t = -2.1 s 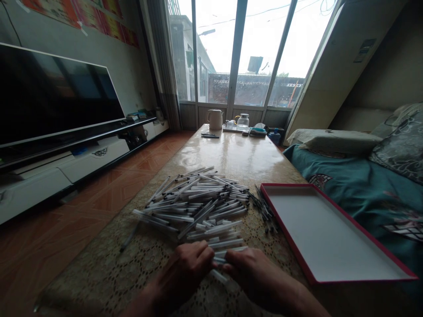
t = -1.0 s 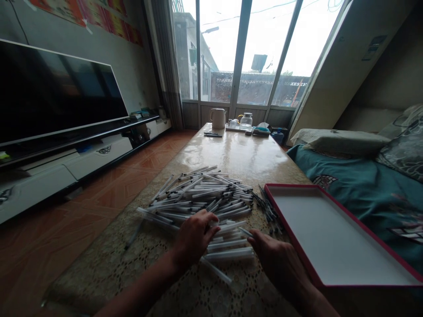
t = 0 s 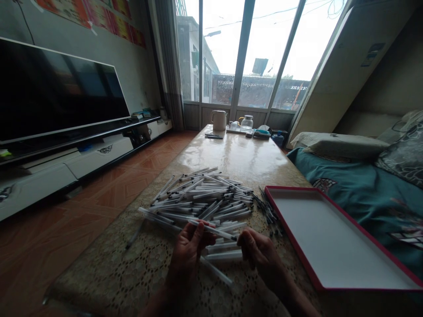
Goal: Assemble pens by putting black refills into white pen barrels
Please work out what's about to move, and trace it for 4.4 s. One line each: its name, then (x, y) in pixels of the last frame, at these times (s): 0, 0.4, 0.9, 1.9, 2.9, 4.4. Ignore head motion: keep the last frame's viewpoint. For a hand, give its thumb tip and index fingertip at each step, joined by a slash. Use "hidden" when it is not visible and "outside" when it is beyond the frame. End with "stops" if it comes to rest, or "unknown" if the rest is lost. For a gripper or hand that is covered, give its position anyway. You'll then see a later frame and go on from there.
left hand: (205, 225)/(206, 225) (208, 226)/(209, 225) (212, 227)/(212, 227) (213, 227)/(213, 227) (213, 227)/(213, 227) (206, 224)/(206, 224)
right hand: (244, 234)/(243, 252) (239, 239)/(243, 255) (237, 242)/(238, 241) (239, 239)/(237, 243) (239, 240)/(237, 241) (244, 237)/(243, 243)

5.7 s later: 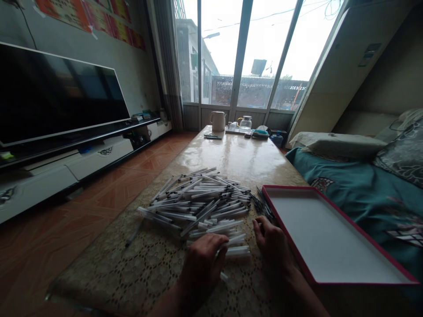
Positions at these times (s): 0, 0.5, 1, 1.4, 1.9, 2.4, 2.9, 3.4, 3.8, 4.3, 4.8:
white pen barrel: (221, 247) (234, 228) stops
white pen barrel: hidden hidden hidden (210, 206) (226, 225) (227, 229) (224, 248) (223, 251) (246, 232) (237, 228) (217, 227)
translucent pen cap: hidden hidden hidden hidden hidden hidden (219, 247) (217, 252) (188, 235) (205, 224) hidden
left hand: (223, 247)/(232, 242) (213, 215)/(218, 209) (200, 218)/(201, 218) (207, 214)/(207, 215) (217, 229)/(220, 230) (215, 232)/(217, 229) (223, 247)/(215, 254) (221, 250)/(206, 269) (193, 234)/(192, 241) (208, 226)/(210, 222) (213, 224)/(214, 223)
right hand: (256, 221)/(254, 227) (257, 221)/(255, 227) (256, 222)/(255, 227) (256, 222)/(254, 227) (244, 229)/(239, 219) (241, 233)/(237, 232) (227, 254)/(235, 259) (227, 255)/(232, 263) (253, 237)/(252, 238) (241, 235)/(236, 227) (238, 231)/(235, 240)

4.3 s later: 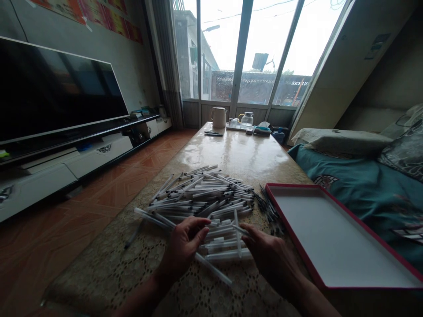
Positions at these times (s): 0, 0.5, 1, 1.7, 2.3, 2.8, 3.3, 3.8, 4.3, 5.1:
white pen barrel: (241, 230) (219, 229) (217, 229) (218, 230) (219, 230) (218, 230) (214, 226) (201, 221) (230, 238) (231, 241)
black pen refill: hidden hidden hidden hidden hidden hidden (242, 231) (243, 220) (271, 207) (268, 209)
left hand: (210, 228)/(212, 223) (215, 226)/(216, 225) (212, 224)/(211, 225) (212, 225)/(211, 226) (212, 225)/(211, 226) (212, 225)/(211, 226) (208, 222)/(207, 223) (195, 218)/(193, 218) (224, 241)/(231, 237) (207, 235)/(210, 227)
right hand: (245, 237)/(240, 229) (242, 233)/(238, 242) (242, 240)/(244, 250) (244, 238)/(244, 250) (243, 237)/(240, 245) (244, 238)/(242, 250) (247, 234)/(247, 238) (261, 225)/(260, 228) (280, 214)/(279, 219) (274, 221)/(270, 217)

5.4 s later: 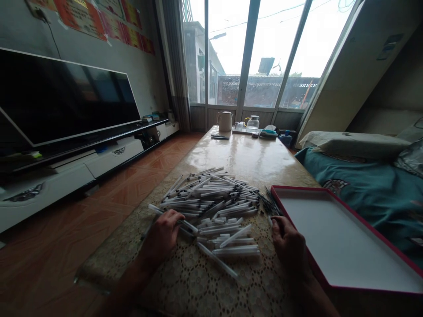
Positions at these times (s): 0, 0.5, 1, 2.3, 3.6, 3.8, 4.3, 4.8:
white pen barrel: (183, 223) (184, 223) (211, 213) (240, 242) (227, 223) (227, 225) (224, 223) (222, 221)
left hand: (181, 223)/(188, 222) (179, 221)/(186, 221) (213, 216)/(207, 211) (234, 242)/(227, 257) (220, 222)/(218, 223) (220, 223)/(217, 224) (221, 224)/(223, 223) (222, 222)/(222, 222)
right hand: (275, 222)/(272, 219) (274, 223)/(271, 219) (260, 229)/(255, 227) (240, 248)/(248, 256) (254, 231)/(252, 241) (253, 231)/(253, 244) (246, 236)/(247, 248) (243, 238)/(243, 243)

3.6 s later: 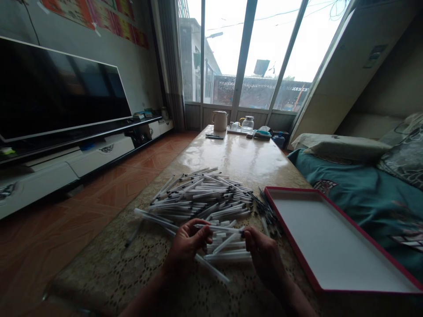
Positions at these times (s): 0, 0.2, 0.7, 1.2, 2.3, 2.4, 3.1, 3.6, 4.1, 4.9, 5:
white pen barrel: (219, 229) (219, 231) (216, 229) (216, 227) (213, 224) (213, 222) (213, 218) (214, 220) (216, 221) (216, 219) (209, 214)
left hand: (212, 227)/(210, 227) (212, 228)/(209, 229) (213, 229)/(215, 227) (214, 227)/(214, 227) (214, 227)/(213, 229) (214, 226)/(213, 228) (214, 225)/(213, 227) (215, 226)/(214, 227) (216, 227)/(215, 228) (212, 225)/(212, 226) (204, 220)/(204, 220)
right hand: (247, 235)/(245, 246) (246, 236)/(246, 249) (240, 241)/(240, 253) (236, 244)/(236, 248) (238, 238)/(236, 245) (237, 238)/(235, 237) (238, 236)/(236, 240) (238, 237)/(234, 234) (239, 236)/(235, 244) (239, 239)/(238, 242) (246, 236)/(244, 240)

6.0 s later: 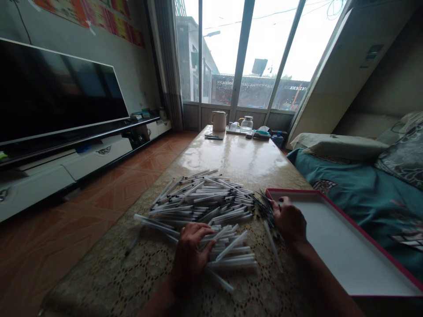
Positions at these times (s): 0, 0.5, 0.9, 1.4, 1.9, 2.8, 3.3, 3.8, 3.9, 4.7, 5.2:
white pen with black tip: hidden hidden (233, 224) (229, 234) (233, 251) (247, 235) (241, 225) (226, 258) (223, 261) hidden hidden
translucent pen cap: hidden hidden hidden hidden (226, 251) (211, 231) (212, 222) hidden hidden hidden hidden
left hand: (212, 240)/(216, 234) (211, 236)/(214, 237) (212, 236)/(214, 239) (216, 240)/(218, 225) (226, 261)/(229, 262) (215, 234)/(209, 252) (216, 226)/(216, 219) (210, 269)/(217, 233) (210, 276)/(216, 227) (210, 249)/(221, 215) (214, 237)/(223, 206)
right hand: (275, 203)/(279, 204) (248, 219)/(244, 221) (252, 221)/(247, 224) (251, 235)/(249, 242) (242, 261)/(245, 268) (254, 242)/(260, 251) (250, 235)/(247, 244) (235, 278)/(231, 255) (231, 280)/(227, 249) (227, 243)/(224, 230) (230, 232)/(226, 219)

